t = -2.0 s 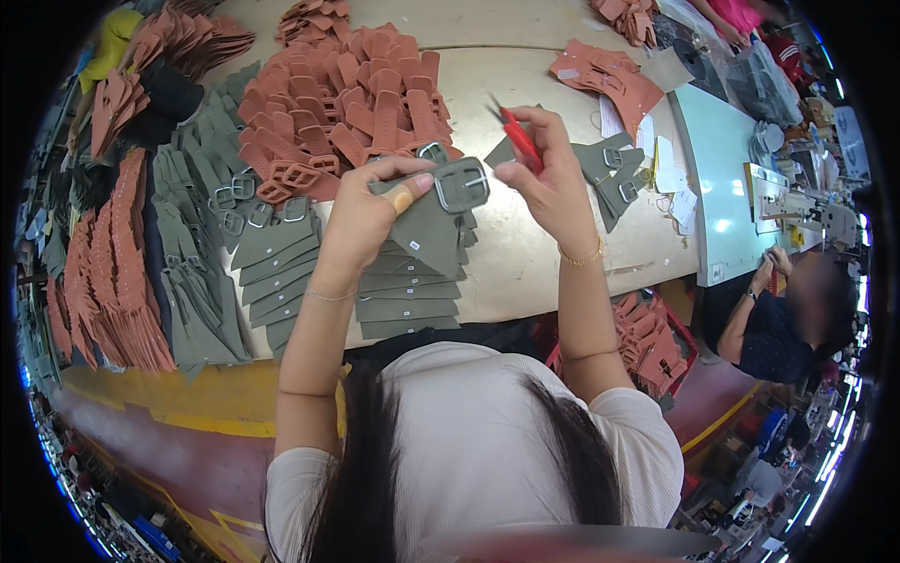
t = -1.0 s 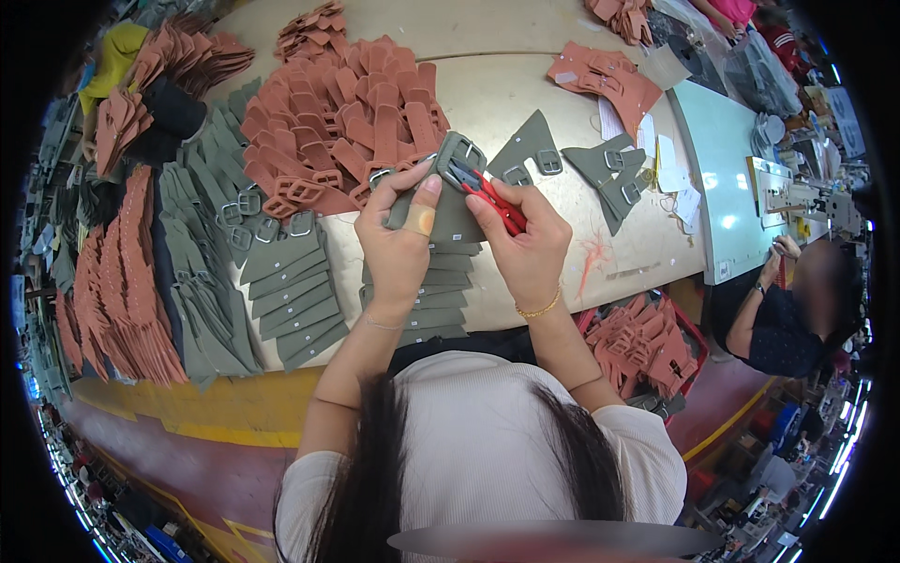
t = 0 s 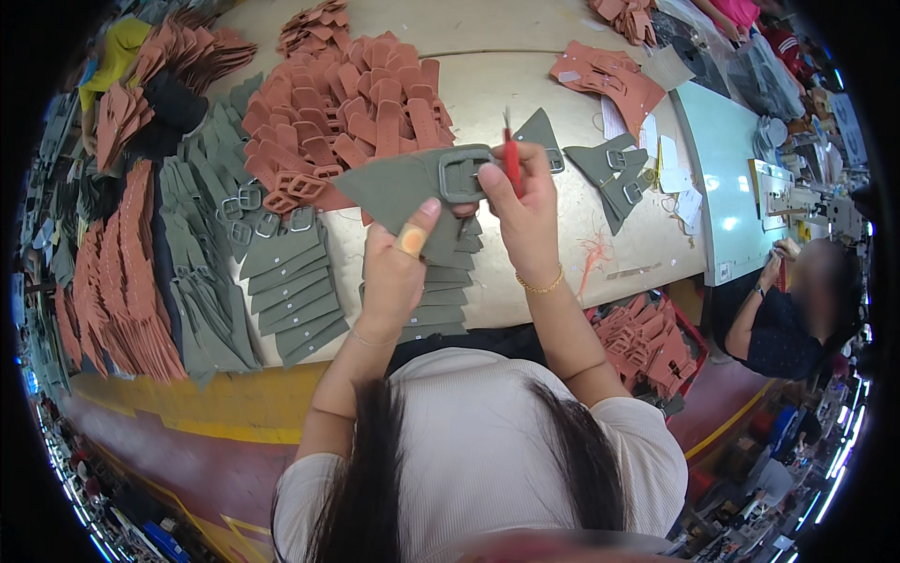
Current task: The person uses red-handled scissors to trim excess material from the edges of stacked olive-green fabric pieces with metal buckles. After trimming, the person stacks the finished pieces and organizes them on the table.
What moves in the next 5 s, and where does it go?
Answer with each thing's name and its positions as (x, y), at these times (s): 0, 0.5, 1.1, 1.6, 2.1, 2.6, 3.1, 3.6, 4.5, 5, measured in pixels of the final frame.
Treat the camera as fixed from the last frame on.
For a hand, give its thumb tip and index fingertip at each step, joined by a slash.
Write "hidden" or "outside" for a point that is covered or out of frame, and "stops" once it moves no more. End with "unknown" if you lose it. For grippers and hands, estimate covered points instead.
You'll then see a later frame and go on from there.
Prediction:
red-handled scissors: (512, 159) (495, 190) (547, 185) (507, 222) (503, 223) (533, 216) (496, 219) (502, 211) (542, 197) (544, 207)
olive-green piece with two buckles: (411, 190) (411, 200) (411, 193) (417, 206) (418, 204) (391, 202) (387, 195) (392, 193) (402, 200) (404, 199)
left hand: (436, 201)/(442, 177) (436, 209)/(445, 195) (437, 210)/(443, 209) (445, 235)/(442, 233) (444, 233)/(448, 230) (361, 174)/(417, 166) (359, 185)/(405, 151) (370, 184)/(416, 152) (363, 184)/(418, 159) (384, 187)/(419, 161)
right hand: (482, 166)/(489, 162) (470, 196)/(480, 186) (530, 211)/(543, 175) (518, 241)/(520, 203) (521, 238)/(527, 202) (520, 234)/(535, 207) (486, 227)/(509, 213) (490, 216)/(511, 209) (502, 206)/(515, 200) (512, 219)/(527, 182)

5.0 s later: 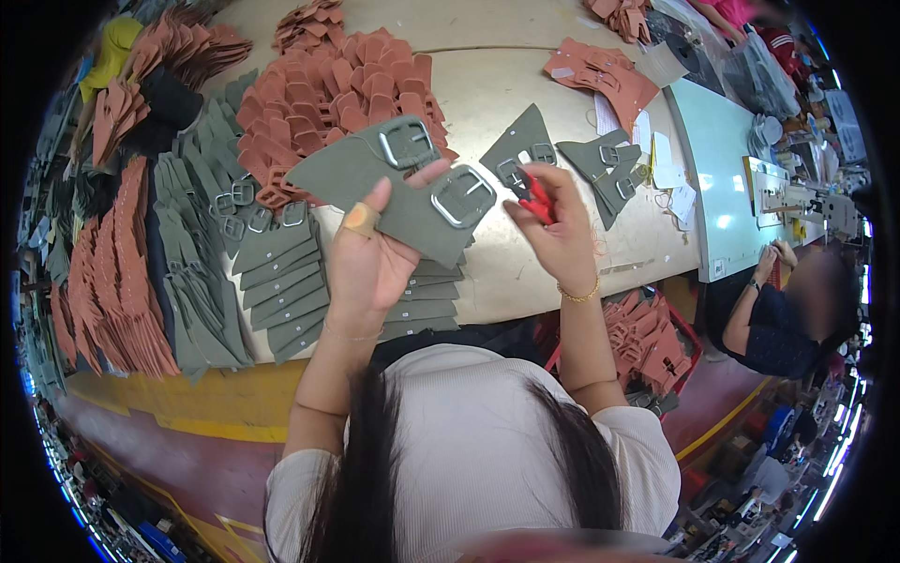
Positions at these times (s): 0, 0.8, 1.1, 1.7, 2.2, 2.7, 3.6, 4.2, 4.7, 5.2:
red-handled scissors: (534, 198) (513, 210) (500, 217) (498, 210) (495, 214) (477, 220) (566, 147) (546, 146) (515, 174) (506, 174)
olive-green piece with two buckles: (394, 190) (419, 279) (414, 278) (412, 267) (410, 228) (406, 240) (275, 232) (272, 224) stops
olive-green piece with two buckles: (520, 144) (520, 144) (520, 144) (520, 144) (520, 144) (520, 144) (520, 144) (511, 140) (468, 215) (431, 197)
left hand: (374, 178)/(410, 153) (434, 220)/(446, 239) (429, 230)/(438, 259) (423, 216)/(435, 247) (382, 165)/(410, 170) (403, 170)/(425, 177) (304, 234)/(291, 206) (322, 226)/(301, 199) (470, 207)/(454, 195) (421, 175)/(425, 179)
right hand: (503, 211)/(518, 174) (513, 226)/(512, 191) (503, 243)/(494, 208) (500, 221)/(499, 196) (497, 237)/(496, 192) (478, 236)/(473, 207) (577, 144)/(563, 143) (532, 149)/(548, 150) (496, 191)/(502, 168) (489, 187)/(507, 164)

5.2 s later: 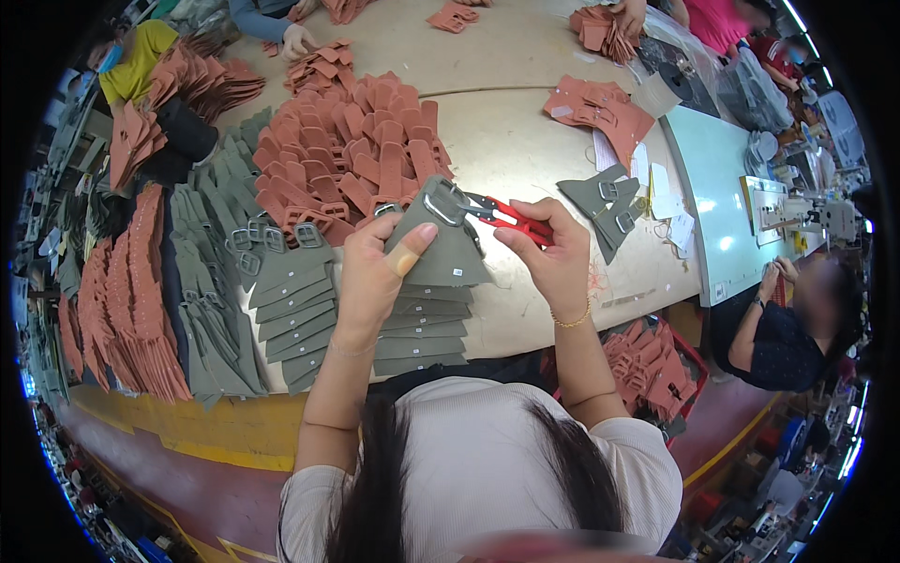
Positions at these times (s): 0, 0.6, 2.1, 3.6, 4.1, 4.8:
red-handled scissors: (509, 220) (486, 234) (484, 209) (514, 231) (502, 222) (485, 255)
olive-green piece with two buckles: (440, 242) (445, 248) (417, 241) (413, 236) (443, 263) (416, 325)
left hand: (430, 224)/(434, 226) (431, 246)/(430, 231) (450, 257)/(439, 227) (412, 237)/(442, 241) (452, 262)/(456, 247) (438, 262)/(451, 298)
right hand: (494, 233)/(509, 210) (474, 253)/(489, 221) (457, 219)/(461, 217) (486, 246)/(499, 210) (478, 242)/(496, 223) (490, 273)/(479, 243)

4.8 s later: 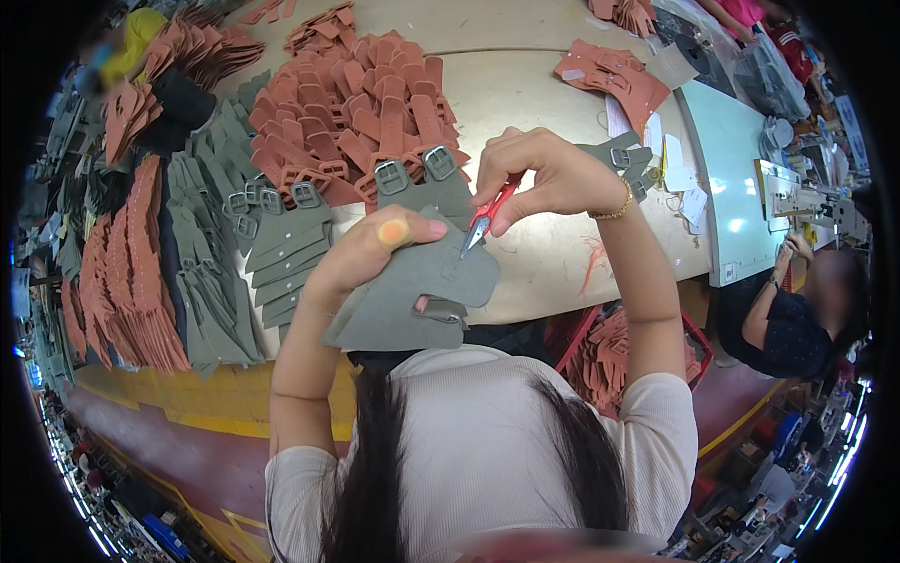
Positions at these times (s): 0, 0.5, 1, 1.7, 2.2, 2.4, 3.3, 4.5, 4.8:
red-handled scissors: (489, 211) (499, 193) (499, 200) (502, 196) (507, 204) (507, 202) (525, 178) (610, 217) (600, 239)
olive-green piece with two buckles: (415, 286) (446, 237) (444, 237) (446, 228) (431, 220) (435, 219) (241, 213) (284, 213) (284, 213)
left hand: (438, 217)/(452, 256) (419, 201)/(449, 195) (421, 208)/(450, 198) (417, 202)/(443, 194) (357, 176)/(417, 159) (357, 179)/(417, 161) (250, 233)/(234, 212) (205, 351)/(224, 347) (191, 337)/(199, 334)
right hand: (494, 231)/(483, 198) (489, 213)/(500, 178) (494, 216)/(501, 185) (497, 211)/(510, 180) (498, 224)/(510, 191) (495, 218)/(506, 187) (538, 188)/(543, 175) (609, 221)/(616, 215) (595, 240)/(603, 237)

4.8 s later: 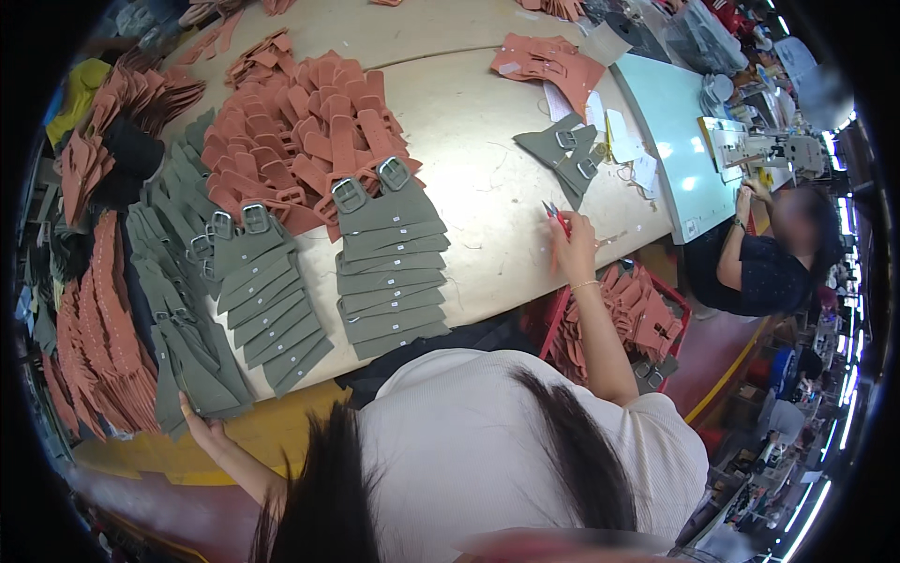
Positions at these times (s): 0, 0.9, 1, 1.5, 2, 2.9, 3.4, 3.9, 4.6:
bundle of olive-green strap pieces: (197, 369) (319, 296) (325, 292) (326, 283) (345, 274) (393, 202) (444, 140) (475, 132) (467, 172)
yellow rubber band: hidden (294, 310) (301, 309) (309, 295) (339, 285) (337, 202) (448, 158) (489, 156) (470, 187)
left hand: (177, 392)/(184, 388) (250, 304)/(251, 245) (252, 298)/(257, 239) (257, 281)/(272, 221) (301, 261)/(313, 197) (290, 194)/(305, 173) (414, 185)/(420, 169) (470, 190)/(483, 183) (461, 162)/(457, 170)
right hand: (555, 223)/(563, 218) (392, 237)/(383, 218) (397, 237)/(387, 220) (402, 229)/(394, 210) (424, 233)/(423, 215) (596, 222)/(599, 225) (540, 194)/(540, 192) (488, 188)/(494, 186) (467, 207)/(475, 204)

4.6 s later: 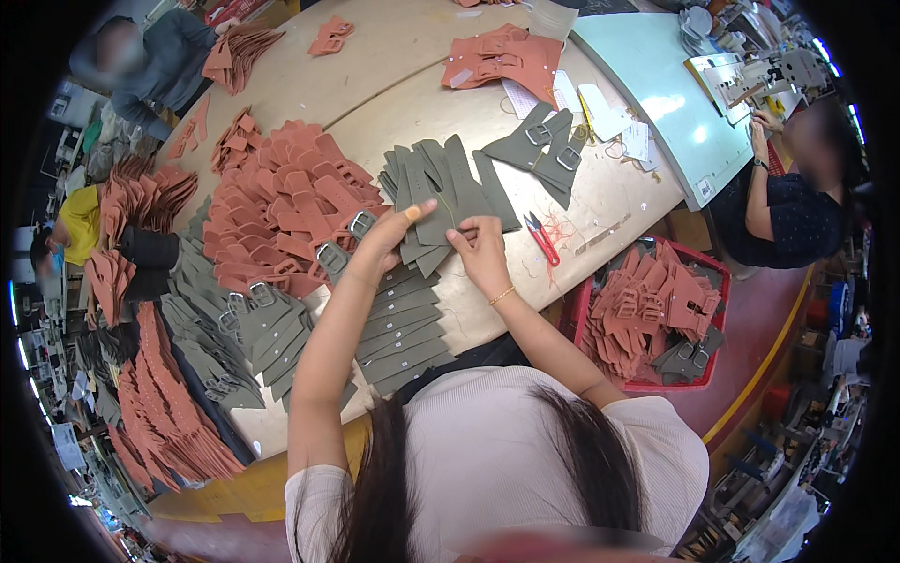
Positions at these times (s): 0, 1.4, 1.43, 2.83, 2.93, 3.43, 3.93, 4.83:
bundle of olive-green strap pieces: (443, 200) (528, 240) (530, 240) (479, 179) (477, 178) (473, 182) (464, 182) (476, 185)
yellow rubber band: (450, 214) hidden hidden hidden (585, 170) (585, 170) (585, 170) hidden
single olive-green strap piece: hidden hidden hidden (483, 188) (480, 183) (476, 172) (460, 165) (557, 135)
left hand: (427, 197)/(433, 201) (478, 269)/(494, 266) (484, 275)/(500, 270) (434, 194)/(447, 194) (431, 195)/(444, 193) (432, 209)/(427, 198) (422, 207)/(428, 201) (434, 203)/(425, 193)
right hand: (451, 234)/(460, 228) (559, 111)/(555, 115) (564, 106)/(560, 110) (553, 182)/(555, 157) (526, 206)/(525, 174) (524, 165)/(523, 140) (497, 200)/(485, 172) (588, 140)/(597, 127)

